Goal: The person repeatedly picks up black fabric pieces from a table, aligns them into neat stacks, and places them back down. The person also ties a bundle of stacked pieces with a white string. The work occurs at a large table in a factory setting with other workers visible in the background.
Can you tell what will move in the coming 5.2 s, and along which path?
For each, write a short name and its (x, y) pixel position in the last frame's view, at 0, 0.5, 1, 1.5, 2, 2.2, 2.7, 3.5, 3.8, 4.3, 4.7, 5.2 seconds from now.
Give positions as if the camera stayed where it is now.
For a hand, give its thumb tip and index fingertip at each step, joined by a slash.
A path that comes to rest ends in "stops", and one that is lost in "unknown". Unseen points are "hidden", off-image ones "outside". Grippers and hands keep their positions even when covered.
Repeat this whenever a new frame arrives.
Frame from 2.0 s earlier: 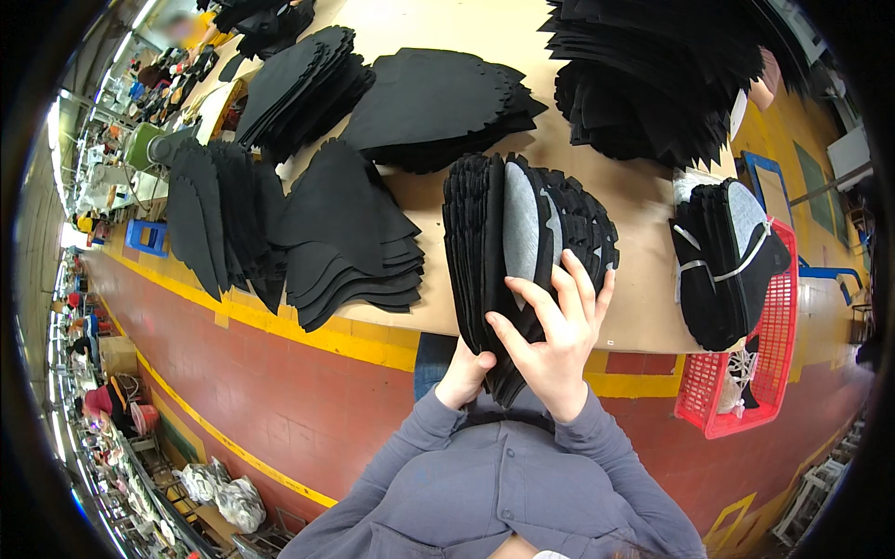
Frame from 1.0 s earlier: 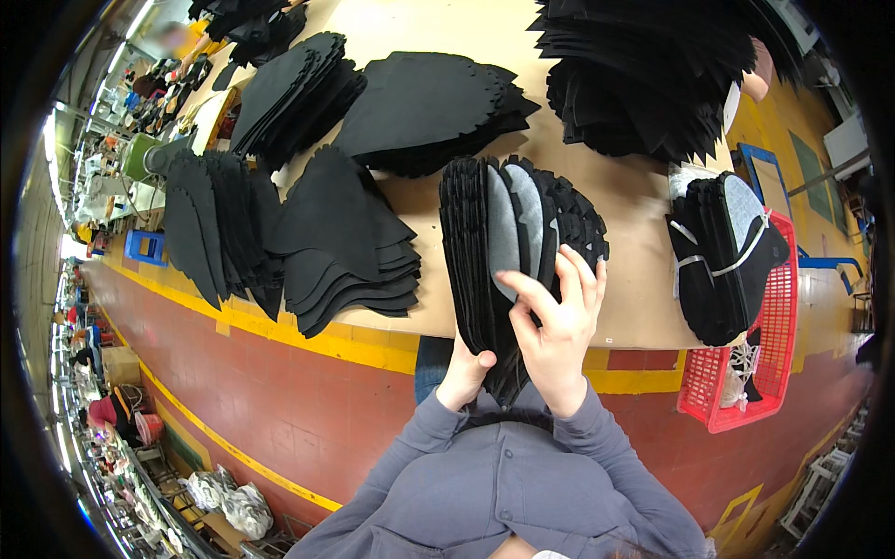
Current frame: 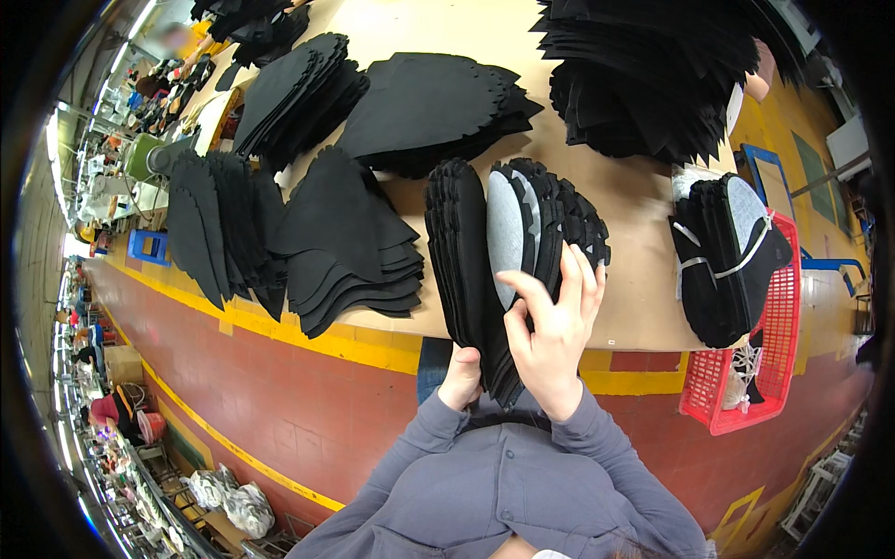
right hand: (514, 302)/(515, 285) (492, 309)/(512, 287) (504, 304)/(502, 281) (479, 314)/(496, 289) (496, 311)/(497, 286) (479, 312)/(497, 288) (484, 310)/(502, 286) (493, 307)/(501, 296) (497, 307)/(502, 297) (490, 314)/(498, 304) (494, 313)/(501, 305) (502, 311)/(508, 289)

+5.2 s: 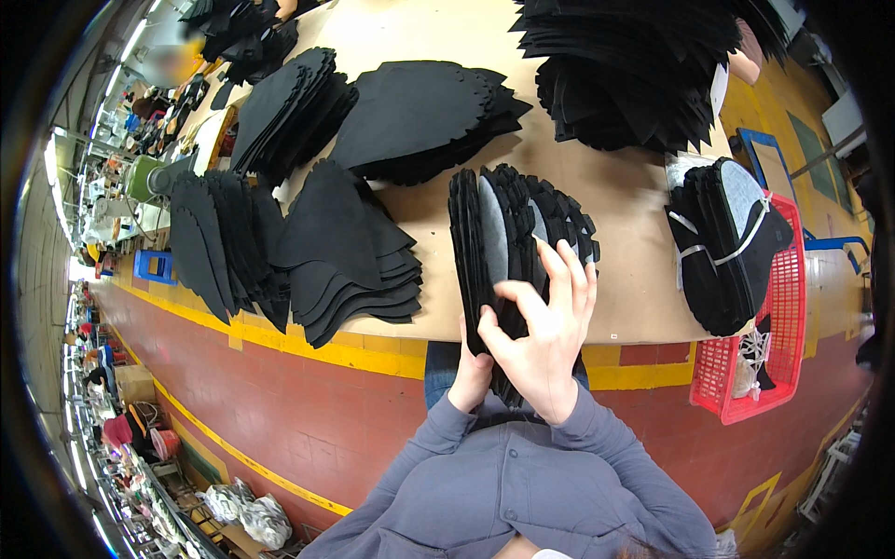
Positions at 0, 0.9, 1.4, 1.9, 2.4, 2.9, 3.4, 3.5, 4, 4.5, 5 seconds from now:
stack of black fabric pieces with grey patches: (519, 261) (531, 251) (564, 258) (593, 256) (548, 244) (467, 248) (497, 282) (504, 283) (531, 291) (537, 312) (585, 275)
right hand: (497, 311)/(501, 289) (506, 303)/(526, 268) (579, 297)/(640, 266) (630, 270)/(670, 245) (553, 286)/(614, 243) (491, 325)/(501, 259) (550, 278)/(567, 245) (550, 284)/(565, 258) (576, 262)/(581, 241) (577, 279)/(585, 257) (619, 253)/(619, 232)

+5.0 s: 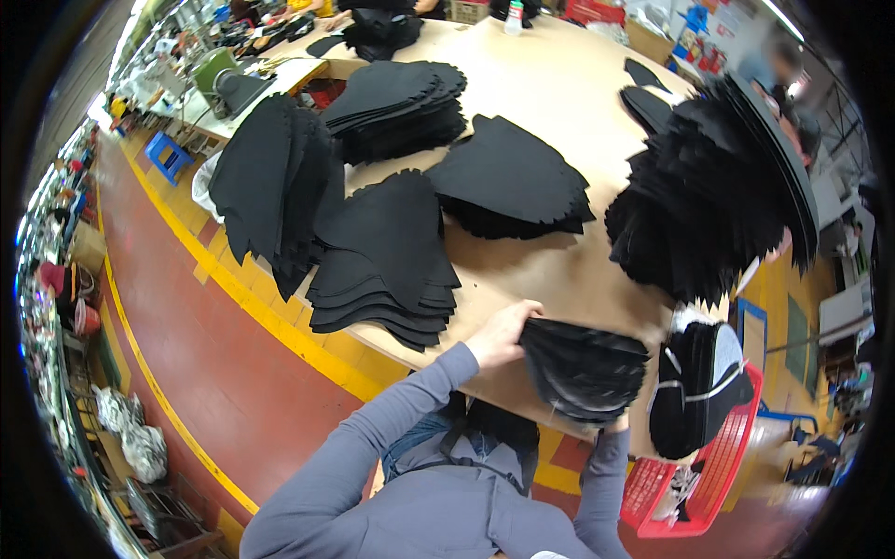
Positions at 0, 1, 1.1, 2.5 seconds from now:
stack of black fabric pieces with grey patches: (585, 369) (566, 328) stops
stack of black bell-shaped fabric pieces: (387, 254) (382, 285) (385, 283) (409, 330)
left hand: (528, 345)/(532, 311) (299, 327)/(301, 320) (300, 321)/(303, 315) (375, 363)/(339, 308)
right hand: (608, 362)/(613, 345) (433, 255)/(430, 246) (433, 253)/(432, 244) (450, 351)/(452, 310)

